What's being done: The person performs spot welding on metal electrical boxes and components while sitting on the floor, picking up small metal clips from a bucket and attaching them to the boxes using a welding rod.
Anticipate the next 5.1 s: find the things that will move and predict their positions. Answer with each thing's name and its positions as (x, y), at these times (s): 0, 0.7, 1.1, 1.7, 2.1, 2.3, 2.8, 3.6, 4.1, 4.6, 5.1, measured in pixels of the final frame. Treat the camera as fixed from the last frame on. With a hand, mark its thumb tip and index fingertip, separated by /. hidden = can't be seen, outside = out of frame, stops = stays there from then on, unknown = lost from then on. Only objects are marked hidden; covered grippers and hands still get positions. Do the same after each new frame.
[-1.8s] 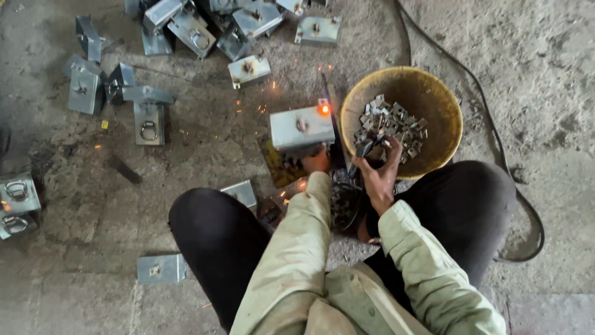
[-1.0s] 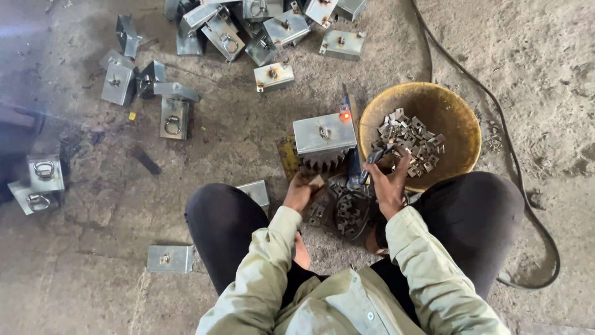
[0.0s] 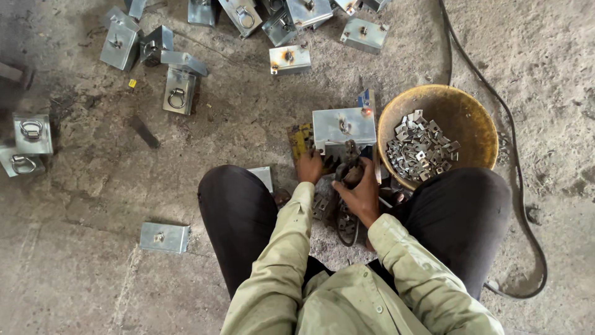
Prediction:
welding electrode holder with rod: (351, 169) (346, 169) (346, 171) (344, 171) (384, 161) (386, 176) (408, 184) (380, 177) (372, 176) (382, 174) (374, 175)
galvanized metal box: (344, 127) (344, 127) (344, 127) (344, 127) (344, 127) (344, 127) (342, 136) (329, 129) stops
left hand: (317, 151)/(318, 150) (319, 149)/(320, 150) (319, 154)/(319, 153) (321, 150)/(319, 153) (319, 151)/(319, 155) (318, 152)/(316, 154) (303, 116)/(300, 122) (315, 152)/(316, 145) (324, 149)/(325, 142) (322, 151)/(321, 144) (327, 151)/(327, 147)
right hand: (335, 182)/(361, 158) (329, 183)/(350, 158) (332, 182)/(352, 157) (330, 184)/(348, 160) (379, 163)/(386, 149) (400, 163)/(387, 160) (411, 178)/(404, 173) (363, 192)/(391, 161) (358, 187)/(383, 158) (374, 176)/(388, 162) (360, 187)/(383, 159)

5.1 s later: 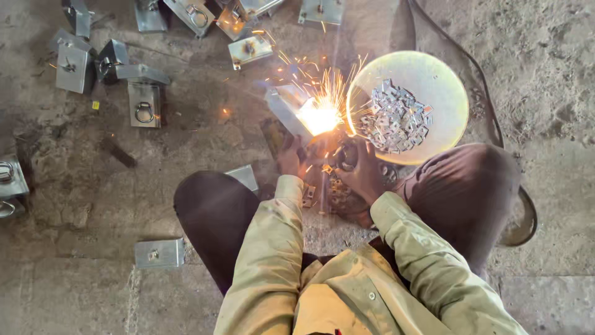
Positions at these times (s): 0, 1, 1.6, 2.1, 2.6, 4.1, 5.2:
welding electrode holder with rod: (347, 154) hidden (378, 142) (377, 139) (363, 135) (349, 132) (459, 120)
galvanized metal box: hidden hidden hidden hidden hidden (171, 84) (297, 110)
right hand: (336, 168)/(352, 136) (336, 165)/(356, 136) (358, 147)/(390, 127) (356, 150)/(384, 126) (353, 134)/(374, 109) (340, 127)/(366, 104) (462, 118)/(477, 105)

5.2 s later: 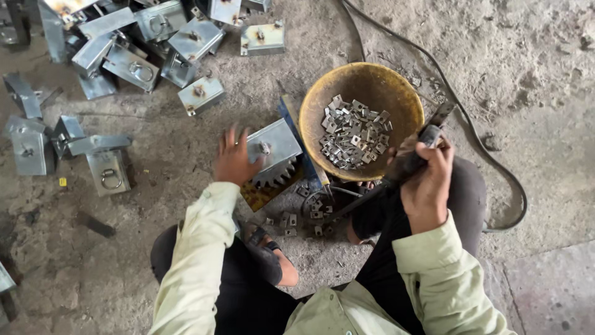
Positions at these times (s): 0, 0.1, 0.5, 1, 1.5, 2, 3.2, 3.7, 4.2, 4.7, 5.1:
welding electrode holder with rod: (418, 149) (440, 142) (468, 129) (463, 122) (463, 123) (458, 122) (302, 190) (289, 194) (284, 194) stops
small metal clip: hidden hidden hidden hidden (338, 143) hidden (257, 179) (262, 175) (260, 172) (262, 170) hidden
left hand: (263, 159)/(251, 132) (292, 147)/(287, 135) (356, 147)/(354, 125) (345, 156)/(339, 142) (337, 138)/(339, 136) (351, 133)/(351, 126) (258, 185)/(249, 183) (261, 181)/(263, 179) stops
right hand: (420, 149)/(433, 130) (440, 143)/(452, 125) (465, 137)/(473, 118) (459, 130)/(467, 111) (460, 131)/(467, 111) (454, 132)/(461, 113) (293, 212)/(315, 175) (281, 215)/(297, 180) (277, 213)/(290, 178) stops

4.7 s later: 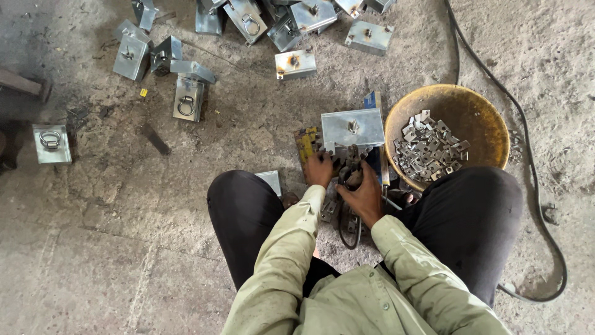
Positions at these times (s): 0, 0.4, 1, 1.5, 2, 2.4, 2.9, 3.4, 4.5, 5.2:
welding electrode holder with rod: (351, 173) (351, 173) (350, 174) (348, 174) (369, 162) (379, 158) (396, 167) (418, 167) (373, 171) (371, 170)
galvanized metal box: (352, 128) (352, 128) (352, 128) (352, 128) (352, 128) (352, 128) (353, 131) (338, 138) hidden (334, 128)
small metal clip: (330, 148) hidden hidden hidden (330, 149) (331, 150) (331, 152) (363, 162) hidden hidden
left hand: (327, 153)/(324, 153) (327, 154)/(325, 154) (329, 159)/(329, 161) (331, 159)/(330, 161) (329, 153)/(329, 153) (327, 152)/(331, 151) (323, 112)/(314, 111) (315, 156)/(316, 158) (327, 154)/(328, 152) (329, 155)/(329, 155)
right hand: (338, 187)/(364, 160) (337, 185)/(362, 159) (337, 185)/(358, 159) (337, 185)/(357, 157) (350, 171)/(372, 150) (362, 165)/(387, 149) (381, 168)/(407, 157) (401, 168)/(423, 159) (359, 183)/(381, 156) (358, 183)/(381, 156)

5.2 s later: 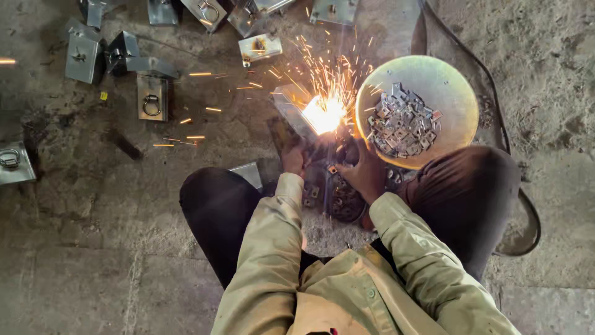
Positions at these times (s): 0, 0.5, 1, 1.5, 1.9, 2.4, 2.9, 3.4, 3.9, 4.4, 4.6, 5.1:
welding electrode holder with rod: (347, 152) (347, 151) (380, 136) (380, 134) (369, 135) (362, 139) (357, 143) (343, 145) (337, 150) (332, 154) stops
galvanized metal box: (305, 112) (304, 110) (305, 111) (319, 108) (325, 109) stops
small metal clip: hidden hidden hidden (310, 157) (314, 155) (305, 149) (297, 144) (297, 136) (298, 133) (298, 134) (298, 134) hidden
left hand: (304, 140)/(304, 140) (305, 140)/(304, 140) (325, 131)/(328, 130) (310, 152)/(311, 139) (314, 157)/(311, 137) (318, 172)/(324, 161) (296, 141)/(293, 138) (299, 139)/(295, 142) (305, 139)/(303, 138) (303, 138)/(304, 140) stops
right hand: (335, 167)/(355, 137) (337, 164)/(353, 140) (364, 139)/(397, 121) (364, 141)/(396, 125) (352, 143)/(384, 125) (345, 147)/(376, 128) (339, 150)/(368, 129) (326, 159)/(351, 134) (322, 164)/(346, 136) (319, 168)/(342, 141) (320, 169)/(341, 141) (316, 169)/(335, 143)

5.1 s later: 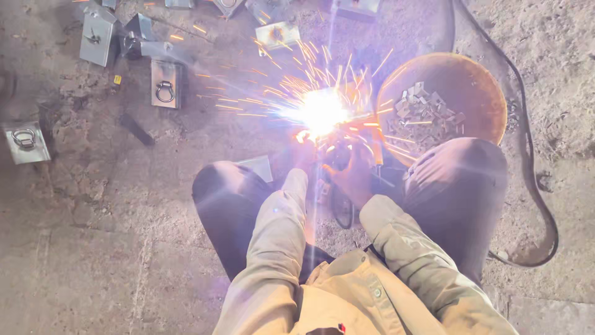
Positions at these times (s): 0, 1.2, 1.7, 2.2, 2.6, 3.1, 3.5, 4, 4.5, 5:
welding electrode holder with rod: (340, 154) (352, 145) (362, 137) (385, 142) (384, 138) (375, 146) (354, 165) (346, 159) (347, 152) (347, 149)
galvanized metal box: (338, 104) (338, 104) (325, 100) (324, 110) (329, 116) (318, 122) (307, 126) (293, 116) (301, 109) (301, 101)
small metal clip: hidden hidden (345, 70) (306, 80) (309, 88) (292, 92) (279, 95) (262, 98) hidden hidden
left hand: (311, 137)/(311, 133) (314, 134)/(298, 131) (296, 109)/(286, 106) (293, 124)/(292, 129) (308, 130)/(312, 133) unknown
right hand: (325, 166)/(345, 141) (332, 155)/(361, 129) (344, 149)/(374, 127) (363, 148)/(398, 130) (365, 143)/(401, 127) (354, 147)/(389, 124) (339, 173)/(367, 148) (333, 172)/(359, 143) (335, 165)/(358, 135) (334, 160)/(355, 133)

